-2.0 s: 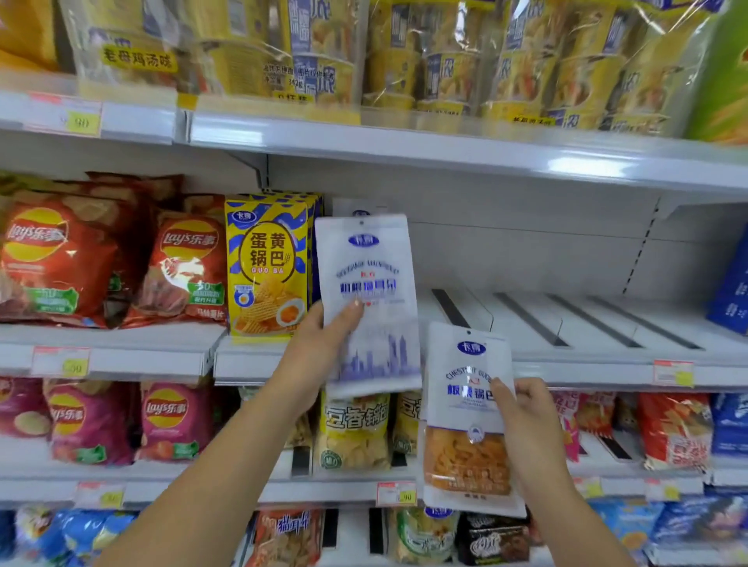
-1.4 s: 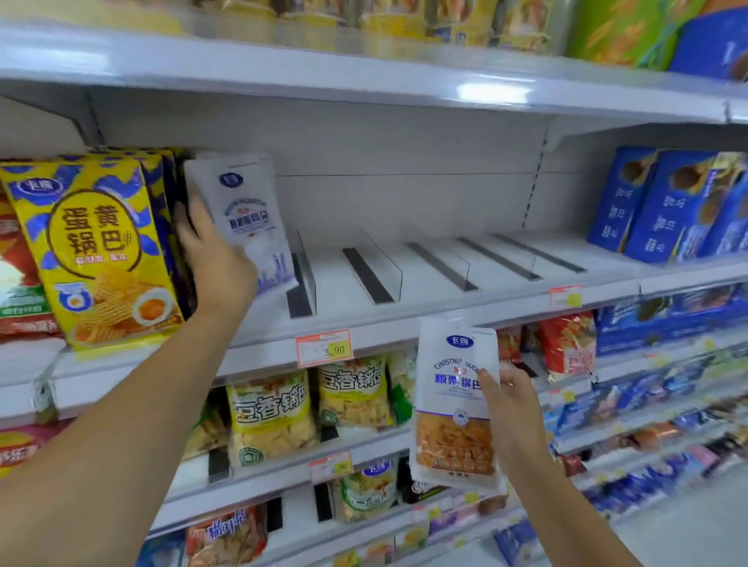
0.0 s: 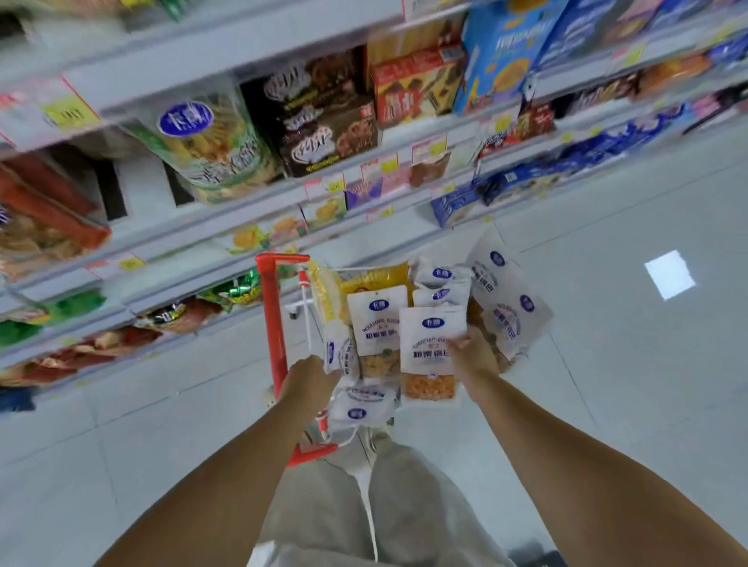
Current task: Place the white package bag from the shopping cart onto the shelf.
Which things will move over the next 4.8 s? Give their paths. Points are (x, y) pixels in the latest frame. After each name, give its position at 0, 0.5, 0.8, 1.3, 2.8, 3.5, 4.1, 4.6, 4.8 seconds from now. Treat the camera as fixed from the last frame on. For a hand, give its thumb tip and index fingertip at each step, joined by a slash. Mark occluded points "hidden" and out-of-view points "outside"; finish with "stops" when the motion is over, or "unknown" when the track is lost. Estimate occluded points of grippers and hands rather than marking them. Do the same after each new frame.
white K2 chestnut guoba bag: (431, 354) (445, 344) (437, 361) (437, 361) (437, 361) (437, 361) (438, 364) (430, 352) (416, 326)
white roughage guoba bag with green seal: (515, 320) (515, 320) (515, 321) (541, 318) (492, 335) stops
white roughage snack bag: (340, 354) (340, 354) (345, 351) (351, 359) (328, 361) (321, 358) (334, 358) (333, 360) (333, 365)
left hand: (339, 366)/(320, 369) (317, 370)/(315, 377) (341, 328)/(333, 311) (359, 326)/(354, 304) (303, 374)/(302, 368) (292, 369)/(292, 372) (326, 340)/(318, 334) (330, 343)/(326, 325) (382, 352)/(359, 301)
right hand: (453, 341)/(466, 332) (412, 365)/(410, 362) (512, 326)/(554, 337) (578, 306)/(576, 312) (393, 339)/(368, 309) (409, 314)/(386, 286) (441, 326)/(452, 313) (437, 307)/(448, 302) (419, 289)/(433, 280)

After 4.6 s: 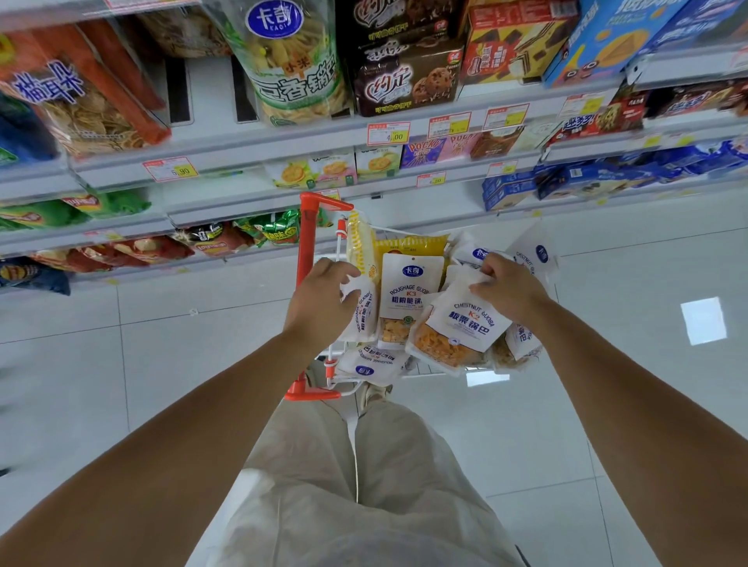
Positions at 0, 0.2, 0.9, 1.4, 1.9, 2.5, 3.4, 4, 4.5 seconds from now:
white K2 chestnut guoba bag: (460, 321) (458, 289) (293, 236) (310, 215) (335, 209) (263, 113) hidden hidden hidden
white K3 roughage guoba bag: (408, 298) (408, 298) (404, 298) (422, 260) (448, 224) (473, 161) hidden hidden hidden
white roughage snack bag: (360, 309) (360, 313) (359, 329) stops
left hand: (361, 291)/(361, 273) (413, 309)/(400, 256) (302, 273)/(299, 255) (308, 235)/(315, 239) (334, 233)/(342, 233) (298, 145)/(328, 169) unknown
right hand: (474, 283)/(488, 280) (464, 258)/(481, 251) (435, 278)/(433, 255) (444, 223)/(456, 231) (475, 160)/(482, 162) (510, 47)/(528, 53) unknown

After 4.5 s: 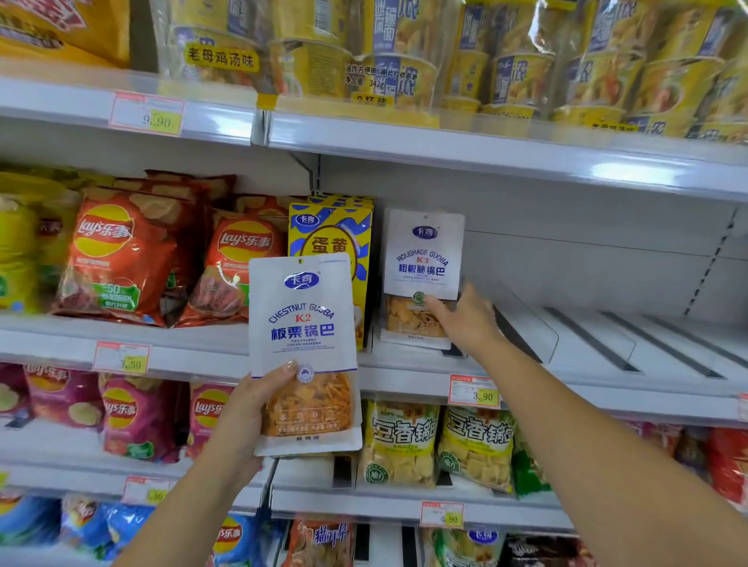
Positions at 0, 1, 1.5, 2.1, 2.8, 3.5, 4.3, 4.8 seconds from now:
white K2 chestnut guoba bag: (305, 354) (557, 303) (513, 291) (627, 283) (603, 298) hidden hidden hidden
left hand: (297, 370)/(310, 354) (473, 338)/(472, 322) (441, 327)/(445, 307) (464, 342)/(478, 324) (548, 376)/(562, 357) outside outside outside
right hand: (425, 295)/(448, 286) (551, 313)/(555, 305) (506, 310)/(509, 289) (651, 285)/(655, 281) (609, 327)/(623, 309) outside outside outside

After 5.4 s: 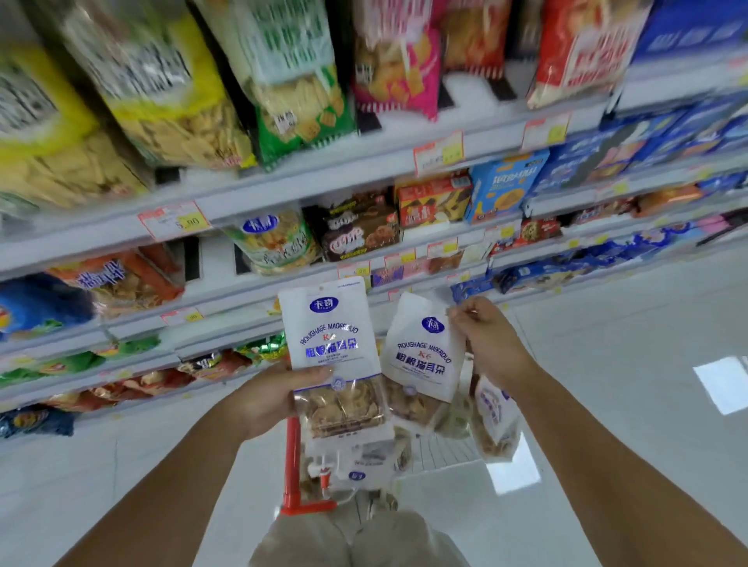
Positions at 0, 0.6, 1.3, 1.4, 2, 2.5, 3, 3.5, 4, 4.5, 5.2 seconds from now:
white K6 cat-ear snack bag: (335, 362) (45, 325) outside hidden hidden hidden hidden hidden outside outside outside
white K6 cat-ear snack bag: (421, 360) (334, 283) outside hidden outside outside outside stops
left hand: (336, 378)/(345, 365) (87, 340)/(191, 274) outside unknown
right hand: (450, 310)/(456, 320) (335, 135)/(321, 158) unknown

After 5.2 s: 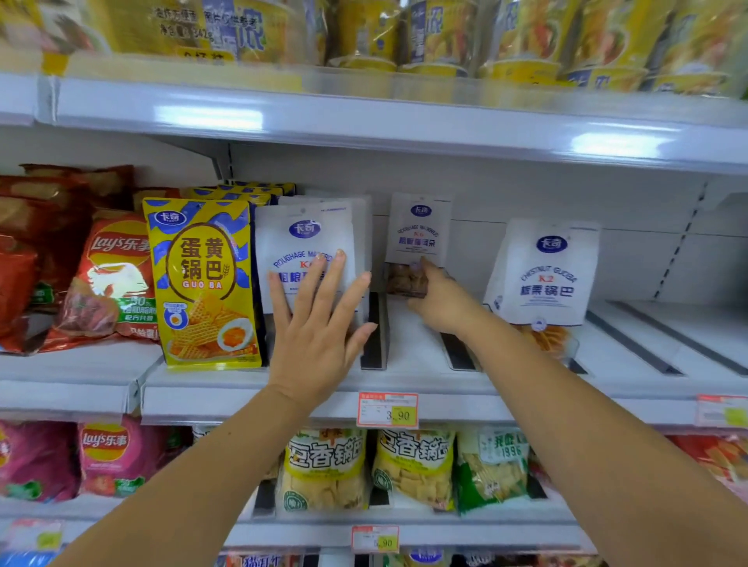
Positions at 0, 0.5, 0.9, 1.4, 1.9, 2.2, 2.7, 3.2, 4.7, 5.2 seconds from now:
white K6 cat-ear snack bag: hidden hidden outside outside outside outside outside outside (415, 294) (409, 260)
white K6 snack bag with skyline print: hidden hidden outside outside outside outside outside (439, 537) (301, 340) (319, 342)
left hand: (370, 316)/(360, 271) (512, 486)/(515, 435) outside outside outside outside outside (476, 535)/(479, 526) (288, 339)/(293, 317) (301, 339)/(313, 320)
right hand: (408, 297)/(420, 257) (558, 475)/(540, 464) outside outside outside outside (502, 522)/(515, 546) (537, 512)/(516, 497) (413, 346)/(434, 267) (418, 297)/(422, 264)

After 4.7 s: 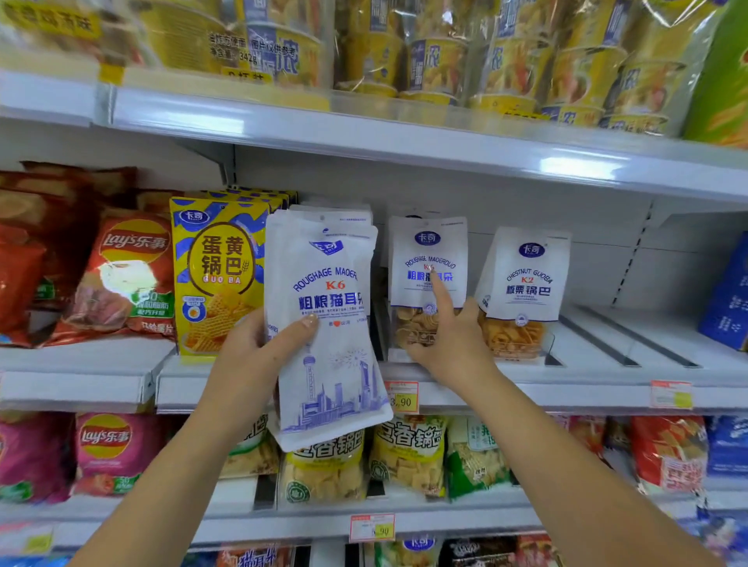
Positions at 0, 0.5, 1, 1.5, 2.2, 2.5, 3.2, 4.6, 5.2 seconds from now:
white K6 cat-ear snack bag: (427, 286) (412, 262) (420, 256) (421, 217) (421, 217) (421, 217) (421, 217) (421, 217) hidden
white K6 snack bag with skyline print: (325, 327) (340, 329) (358, 343) (448, 281) (423, 285) (421, 285) (427, 289) (454, 314) (424, 280)
left hand: (318, 324)/(318, 306) (331, 323)/(335, 310) (353, 324)/(352, 315) (412, 290)/(394, 257) (385, 349)/(392, 309) (401, 344)/(401, 303) (413, 305)/(388, 264) (425, 266)/(432, 269) (420, 344)/(430, 300)
right hand: (412, 340)/(432, 269) (413, 298)/(416, 269) (404, 278)/(403, 285) (446, 306)/(481, 263) (428, 316)/(444, 300) (446, 310)/(448, 315) (457, 259)/(458, 270) (465, 329)/(472, 301) (436, 310)/(446, 290)

